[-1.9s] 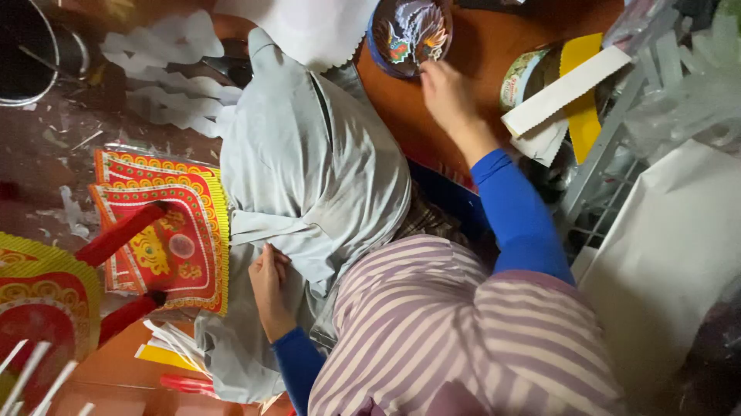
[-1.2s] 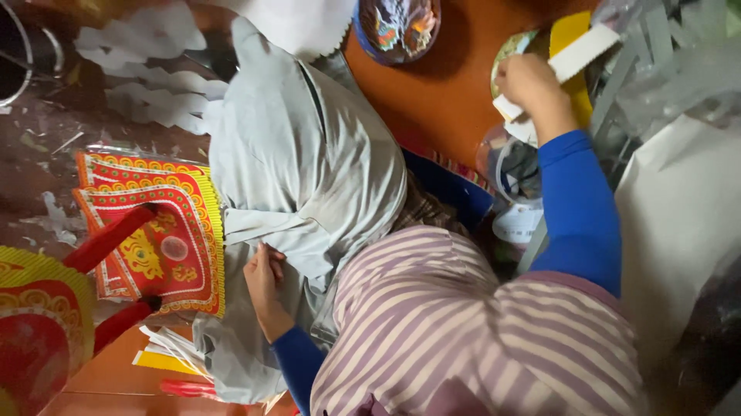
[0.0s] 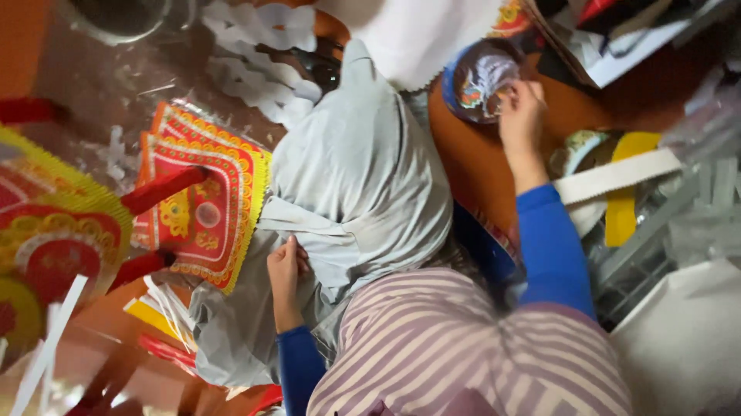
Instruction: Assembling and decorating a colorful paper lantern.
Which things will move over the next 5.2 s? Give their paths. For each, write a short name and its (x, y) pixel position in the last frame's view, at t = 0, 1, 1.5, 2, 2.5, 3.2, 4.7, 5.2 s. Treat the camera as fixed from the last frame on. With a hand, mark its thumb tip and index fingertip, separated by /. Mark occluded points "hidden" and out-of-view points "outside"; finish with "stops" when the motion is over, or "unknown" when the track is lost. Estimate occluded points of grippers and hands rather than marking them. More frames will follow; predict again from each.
yellow and white serrated paper strips: (623, 179) (608, 141) (611, 121) (613, 105) (602, 109) (610, 106) (646, 123) (646, 123)
green patterned round tin: (585, 162) (585, 162) (577, 117) (566, 108) (617, 107) stops
colorful paper cutouts: (486, 81) (501, 54) stops
right hand: (503, 94)/(510, 83) (550, 124)/(569, 132) (527, 131)/(538, 128) (548, 132)/(558, 136) (540, 137)/(595, 89) (598, 124)/(620, 105) (506, 93)/(505, 93) (556, 44)/(544, 46)

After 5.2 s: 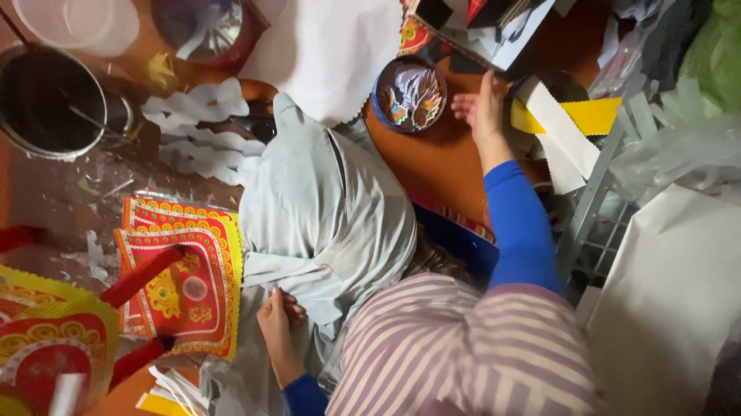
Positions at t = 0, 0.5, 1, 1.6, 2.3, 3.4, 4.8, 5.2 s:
cardboard box with red patterned edge: (486, 25) (495, 9) (537, 20) (558, 39) stops
colorful paper cutouts: (413, 97) (413, 97) (413, 97) (418, 101) (405, 105) (431, 91) (433, 96) (436, 109)
left hand: (276, 288)/(293, 301) (274, 287)/(292, 299) (276, 282)/(295, 295) (279, 282)/(296, 297) (280, 284)/(300, 296) (262, 290)/(277, 295) (282, 285)/(281, 288) (283, 282)/(282, 285)
right hand: (486, 74)/(479, 77) (531, 33)/(522, 32) (526, 59)/(548, 48) (417, 103)/(423, 99) (414, 92)/(424, 97) (404, 92)/(410, 92) (421, 96)/(424, 100) (429, 115)/(443, 89)

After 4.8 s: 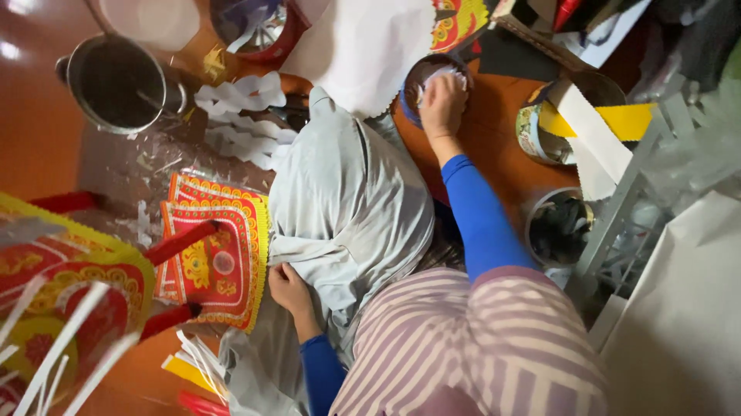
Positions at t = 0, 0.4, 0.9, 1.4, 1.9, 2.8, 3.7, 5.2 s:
colorful paper cutouts: (442, 81) (445, 94) (444, 97) (438, 84) (465, 77) stops
dark blue paper strips: (249, 17) (249, 17) (249, 17) (249, 17) (249, 17) outside outside outside
left hand: (284, 263)/(284, 265) (286, 259)/(285, 262) (286, 258)/(285, 261) (283, 254)/(283, 256) (289, 257)/(290, 260) (289, 262)/(290, 266) (288, 260)/(290, 264) (311, 262)/(312, 264)
right hand: (430, 80)/(433, 85) (437, 100)/(452, 73) (455, 109)/(448, 76) (450, 94)/(441, 63) (306, 57)/(299, 44) outside outside (273, 132)/(268, 132)

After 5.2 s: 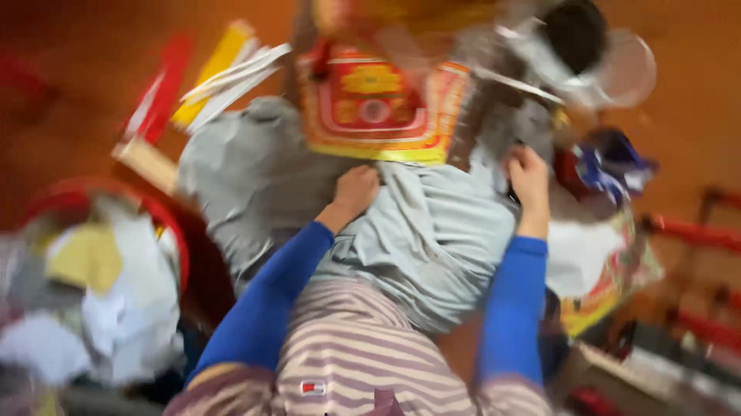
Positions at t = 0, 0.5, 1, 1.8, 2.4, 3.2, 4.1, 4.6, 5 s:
dark blue paper strips: (611, 165) (611, 165) (611, 165) (627, 182) (634, 185) (638, 187) (661, 196) (666, 202) (666, 202)
small white paper piece: hidden hidden hidden hidden hidden hidden (604, 166) (622, 167) (637, 180)
left hand: (377, 180)/(373, 180) (327, 258)/(324, 249) (330, 242)/(326, 240) (361, 165)/(349, 169) (360, 160)/(347, 164) stops
right hand: (514, 156)/(512, 149) (511, 212)/(511, 205) (495, 210)/(498, 206) (601, 182)/(597, 171) (599, 171)/(611, 159) (583, 169)/(600, 167) (605, 172)/(625, 154) (599, 170)/(635, 164) (612, 176)/(652, 180)

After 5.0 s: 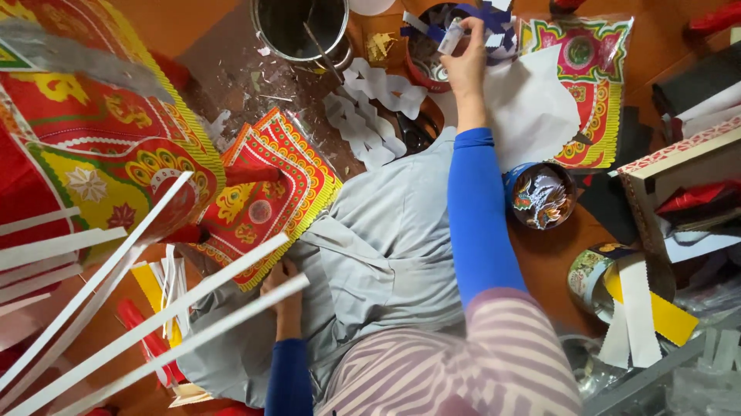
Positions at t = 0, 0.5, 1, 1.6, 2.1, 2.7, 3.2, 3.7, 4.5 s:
small white paper piece: (452, 37) (449, 45) (440, 58) hidden hidden hidden hidden hidden hidden
left hand: (286, 258)/(285, 272) (285, 259)/(282, 269) (284, 258)/(282, 271) (295, 269)/(292, 289) (484, 263)/(494, 251) (495, 280)/(501, 264) (494, 277)/(501, 263) (490, 281)/(499, 266) (487, 281)/(495, 268)
right hand: (438, 55)/(459, 25) (442, 57)/(459, 29) (464, 51)/(460, 25) (478, 241)/(481, 239) (478, 236)/(485, 243) (477, 219)/(482, 225) (482, 218)/(487, 225) (482, 225)/(486, 234) (572, 286)/(585, 278)

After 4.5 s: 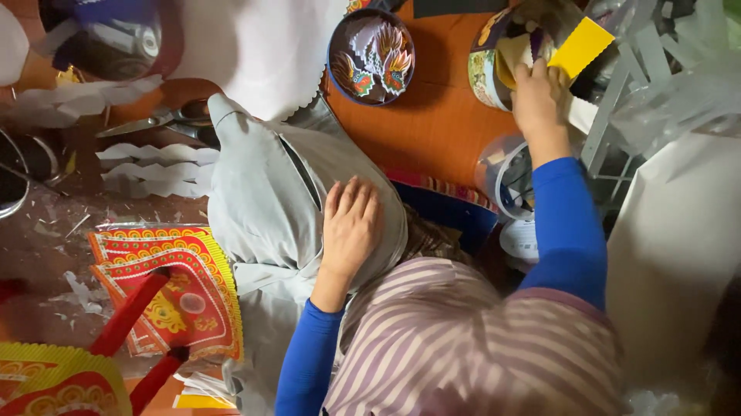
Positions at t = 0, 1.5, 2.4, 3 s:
yellow and white serrated paper strips: (573, 64) (373, 146) (375, 81) (344, 129)
clear round plastic container: (535, 42) (321, 137) (337, 151) (296, 132)
left hand: (378, 205)/(375, 186) (300, 165)/(293, 143) (310, 174)/(295, 143) (271, 164)/(272, 140)
right hand: (513, 93)/(520, 72) (374, 190)/(359, 177) (444, 98)/(427, 80) (340, 169)/(325, 150)

